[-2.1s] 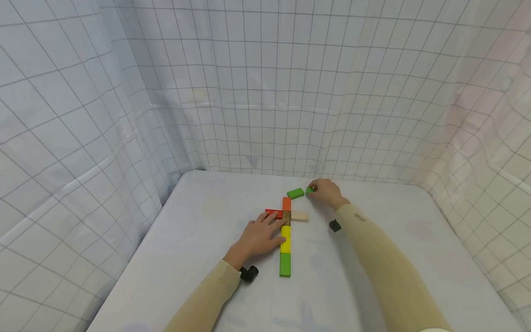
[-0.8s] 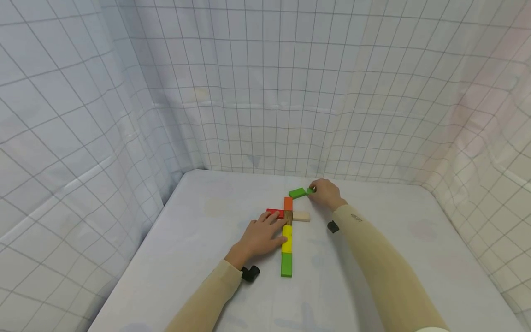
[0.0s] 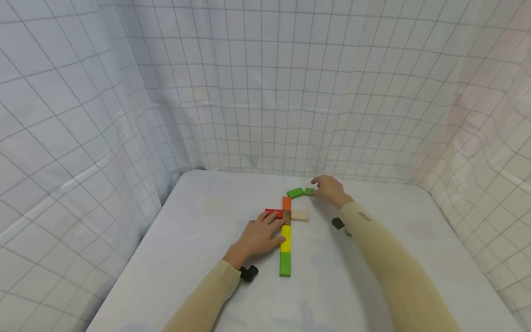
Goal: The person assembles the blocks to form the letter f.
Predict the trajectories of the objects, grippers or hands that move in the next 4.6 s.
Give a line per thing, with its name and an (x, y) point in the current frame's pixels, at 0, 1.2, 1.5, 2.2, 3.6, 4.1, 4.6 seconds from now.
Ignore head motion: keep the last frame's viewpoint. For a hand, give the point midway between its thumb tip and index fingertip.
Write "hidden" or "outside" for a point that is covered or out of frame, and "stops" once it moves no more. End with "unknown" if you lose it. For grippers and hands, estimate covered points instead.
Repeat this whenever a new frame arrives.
right hand: (303, 189) (324, 205) (328, 211) (332, 219) (335, 220) (332, 217) (330, 213)

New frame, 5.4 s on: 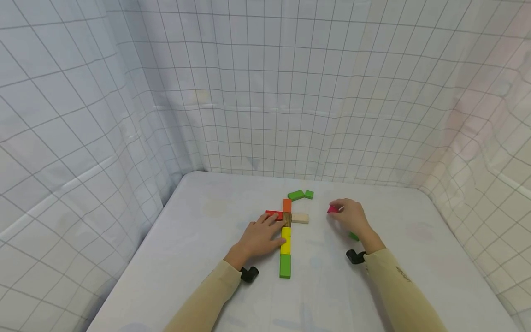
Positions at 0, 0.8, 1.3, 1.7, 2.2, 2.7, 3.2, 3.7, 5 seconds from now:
small magenta square block: (333, 209) (326, 203) (323, 198) (321, 196) stops
right hand: (322, 209) (315, 203) (312, 198) (310, 196) (309, 197) (307, 196) (307, 196) (307, 196) (334, 212)

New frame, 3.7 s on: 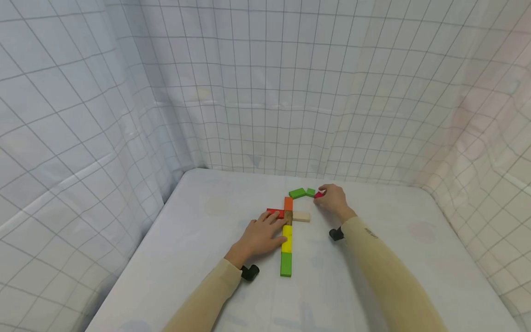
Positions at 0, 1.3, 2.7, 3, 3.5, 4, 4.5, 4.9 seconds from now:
right hand: (309, 195) (336, 211) (349, 232) stops

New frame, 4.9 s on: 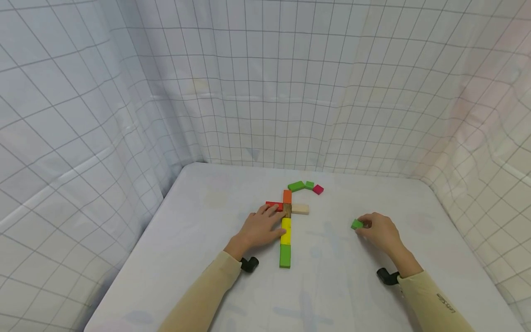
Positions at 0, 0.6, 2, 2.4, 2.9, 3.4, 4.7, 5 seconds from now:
small green square block: (357, 225) (355, 221) (339, 206) (334, 201) (328, 196) (325, 195) stops
right hand: (349, 226) (347, 222) (331, 206) (327, 202) (321, 198) (319, 197) stops

